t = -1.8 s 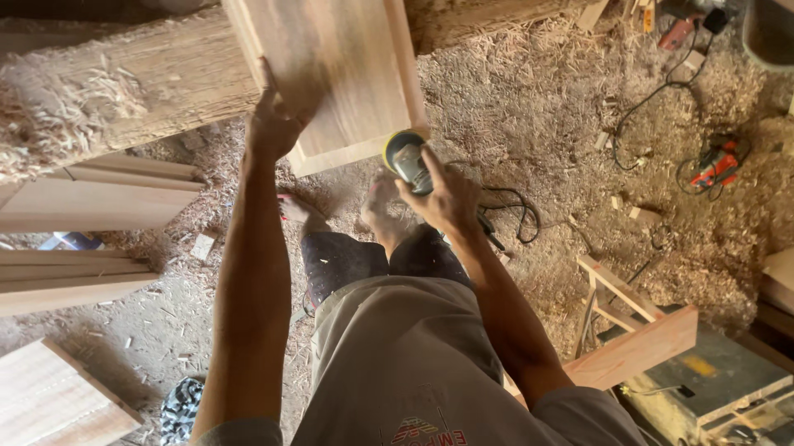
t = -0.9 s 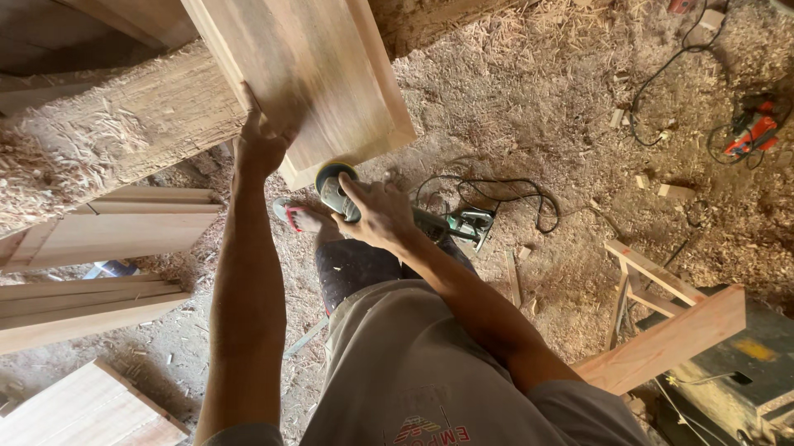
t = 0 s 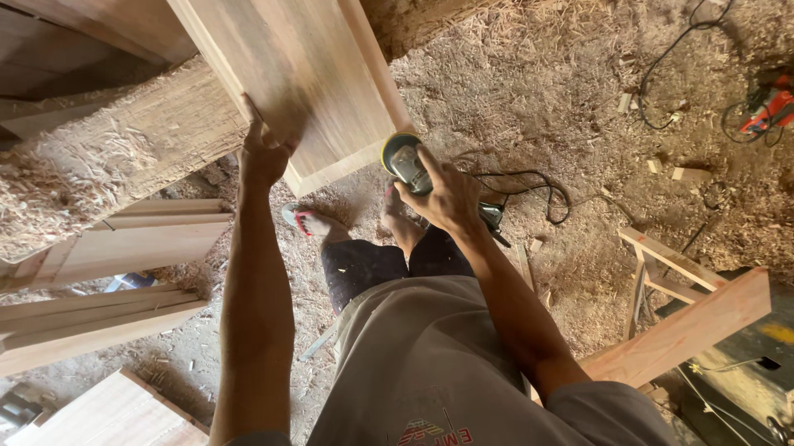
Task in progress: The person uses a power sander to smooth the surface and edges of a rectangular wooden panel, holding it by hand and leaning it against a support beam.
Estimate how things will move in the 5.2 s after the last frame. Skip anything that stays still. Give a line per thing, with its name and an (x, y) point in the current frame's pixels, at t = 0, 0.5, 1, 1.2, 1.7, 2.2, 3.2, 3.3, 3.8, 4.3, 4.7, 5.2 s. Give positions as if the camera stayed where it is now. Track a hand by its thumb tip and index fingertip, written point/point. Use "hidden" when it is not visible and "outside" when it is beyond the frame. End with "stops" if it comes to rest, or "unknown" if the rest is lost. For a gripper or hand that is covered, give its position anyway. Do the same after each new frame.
rectangular beveled wooden panel: (295, 72) (310, 75) (319, 66) (307, 60) (298, 77) (292, 70) (319, 51) (321, 52) (302, 63) (288, 71) (286, 71) (299, 63)
power sander with yellow disc: (412, 171) (356, 194) (336, 235) (424, 215) (567, 186) (480, 159) (256, 204) (261, 202) (362, 145) (450, 95) (402, 119) (329, 158)
left hand: (294, 134)/(240, 98) (299, 132)/(259, 104) (311, 133)/(258, 97) (326, 162)/(285, 148) (351, 130)/(375, 119) (217, 156)/(210, 163) (249, 120)/(171, 92) (251, 123)/(180, 97) (233, 129)/(157, 100) (220, 137)/(151, 111) (223, 142)/(153, 114) (228, 135)/(158, 105)
right hand: (399, 190)/(421, 147) (349, 213)/(356, 173) (331, 257)/(333, 212) (411, 232)/(421, 204) (550, 187)/(584, 165) (466, 169)/(487, 139) (255, 225)/(251, 177) (262, 223)/(258, 176) (358, 165)/(365, 117) (439, 111)/(459, 70) (394, 140)/(409, 95) (326, 183)/(328, 134)

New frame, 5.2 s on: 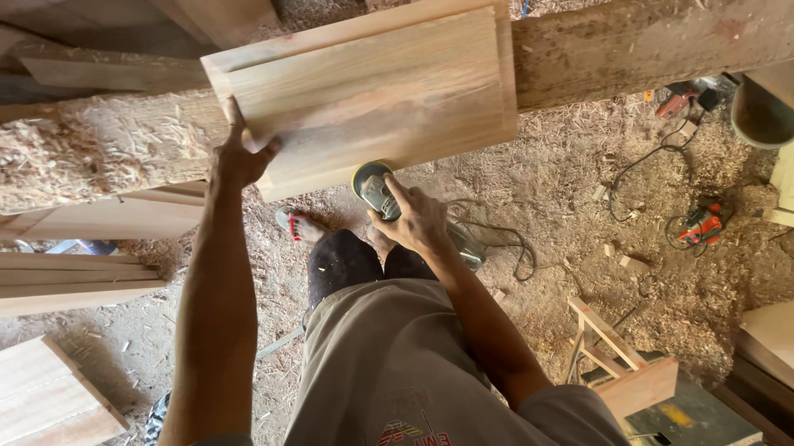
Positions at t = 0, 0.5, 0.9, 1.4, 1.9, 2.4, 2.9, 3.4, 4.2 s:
rectangular beveled wooden panel: (370, 95) (392, 93) (405, 87) (392, 86) (398, 108) (372, 56) (379, 67) (380, 78) (380, 90)
power sander with yellow disc: (381, 196) (322, 210) (290, 217) (387, 229) (528, 219) (558, 235) (521, 227) (410, 217) (401, 196)
left hand: (282, 141)/(224, 95) (297, 134)/(245, 86) (307, 130)/(256, 87) (290, 136)/(238, 103) (371, 223)/(350, 238) (395, 182)/(420, 193) (370, 157)/(318, 140) (367, 150)/(311, 88) (367, 150)/(308, 86)
right hand: (371, 217)/(388, 174) (315, 232)/(325, 188) (282, 236)/(290, 192) (375, 241)/(393, 215) (512, 223)/(541, 206) (543, 235)/(571, 220) (506, 236)/(529, 214) (399, 233)/(419, 194) (392, 211)/(412, 175)

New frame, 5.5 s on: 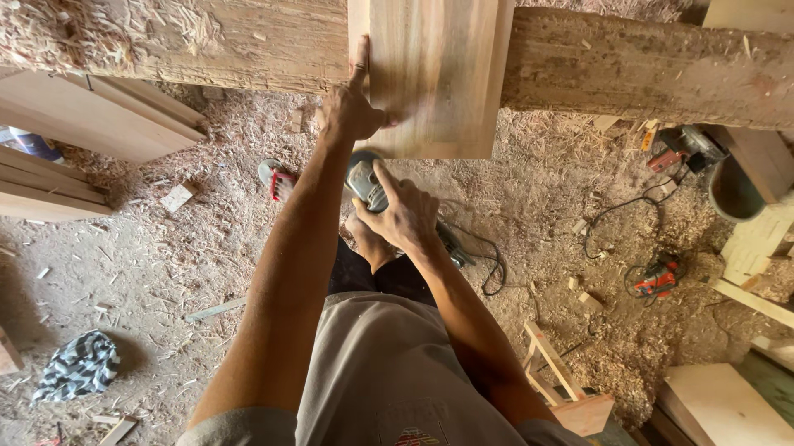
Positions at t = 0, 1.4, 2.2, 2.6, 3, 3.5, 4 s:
rectangular beveled wooden panel: (428, 62) (425, 68) (425, 62) (421, 57) (430, 66) (437, 61) (416, 36)
power sander with yellow disc: (368, 186) (470, 180) (492, 186) (489, 185) (444, 181) (384, 185) (530, 260)
left hand: (392, 124)/(355, 39) (392, 123)/(351, 39) (394, 119)/(353, 35) (393, 120)/(351, 39) (399, 117)/(359, 37) (408, 113)/(369, 36) (415, 153)/(381, 129)
right hand: (359, 206)/(378, 160) (456, 189)/(485, 165) (476, 192)/(509, 171) (473, 194)/(509, 171) (427, 196)/(463, 163) (370, 204)/(397, 164) (518, 260)/(545, 252)

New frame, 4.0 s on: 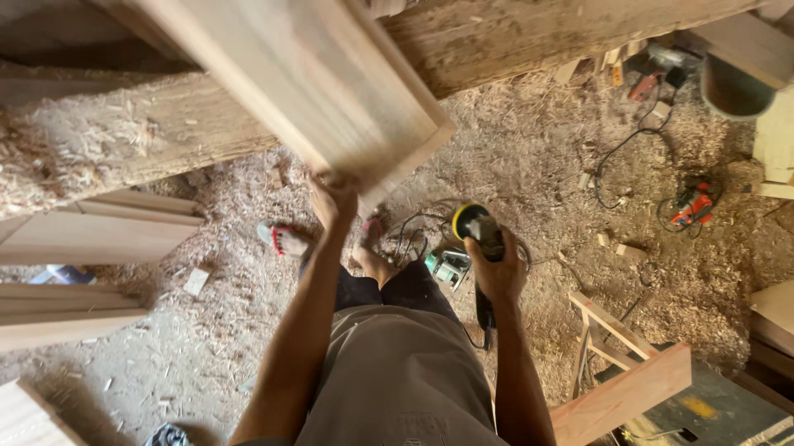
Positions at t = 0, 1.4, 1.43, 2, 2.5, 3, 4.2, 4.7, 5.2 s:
rectangular beveled wooden panel: (304, 81) (325, 87) (322, 88) (330, 86) (315, 94) (297, 106) (292, 100) stops
power sander with yellow disc: (484, 238) (351, 213) (335, 214) (240, 211) (344, 182) (440, 158) (452, 155) (440, 161) (482, 162)
left hand: (348, 179)/(311, 170) (212, 149)/(175, 142) (219, 149)/(178, 137) (245, 142)/(191, 100) (224, 143)/(169, 103) (209, 155)/(152, 117) stops
right hand: (471, 242)/(497, 225) (340, 226)/(357, 192) (326, 229)/(343, 193) (233, 231)/(247, 186) (333, 199)/(352, 158) (428, 174)/(452, 141) (437, 169)/(464, 138) (428, 176)/(453, 144) (468, 173)/(495, 146)

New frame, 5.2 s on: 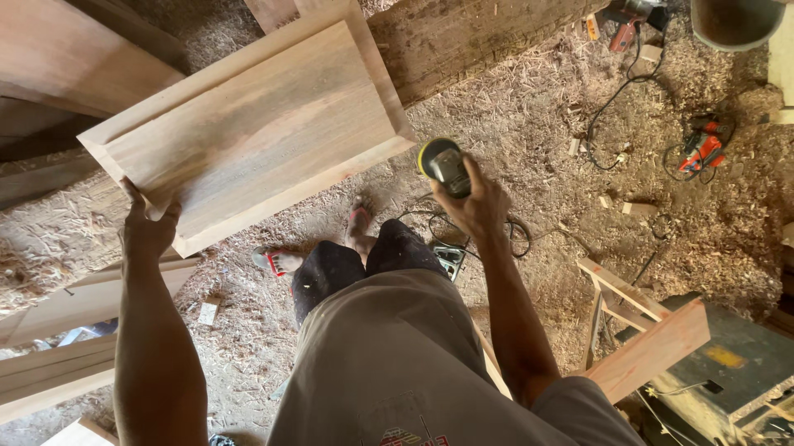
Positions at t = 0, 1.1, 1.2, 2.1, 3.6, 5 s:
rectangular beveled wooden panel: (254, 128) (292, 120) (296, 118) (299, 111) (300, 110) (267, 109)
power sander with yellow disc: (449, 171) (304, 218) (294, 222) (205, 272) (222, 255) (518, 241)
left hand: (180, 200)/(116, 179) (202, 187)/(141, 162) (206, 184)/(143, 157) (222, 172)/(150, 145) (207, 177)/(153, 152) (317, 196)/(318, 167)
right hand: (436, 184)/(460, 153) (300, 242)/(306, 196) (290, 245)/(295, 201) (198, 294)/(195, 246) (221, 277)/(218, 235) (552, 206)/(550, 203)

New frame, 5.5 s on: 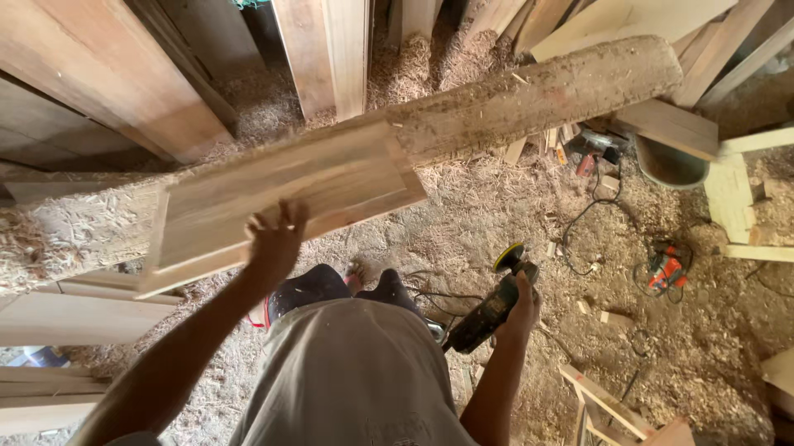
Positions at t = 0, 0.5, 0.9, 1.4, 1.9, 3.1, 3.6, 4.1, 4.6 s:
rectangular beveled wooden panel: (283, 204) (260, 125) (282, 181) (281, 188) (281, 188) (287, 181) (259, 344) outside outside
power sander with yellow disc: (496, 304) (496, 308) (510, 313) (496, 272) (452, 237) (498, 295) (466, 225) (403, 134) (335, 188)
left hand: (286, 232)/(299, 200) (263, 73)/(233, 94) (285, 123)/(271, 129) (418, 299)/(420, 284) (410, 294)/(411, 277) (286, 215)/(285, 208) (261, 391)/(272, 370) outside (546, 415)/(552, 402)
right hand: (522, 273)/(526, 278) (515, 279)/(524, 281) (531, 284)/(539, 286) (529, 239)/(514, 241) (489, 202)/(467, 199) (536, 276)/(515, 264) (483, 187)/(456, 206) (387, 96)/(377, 108) (297, 175)/(304, 186)

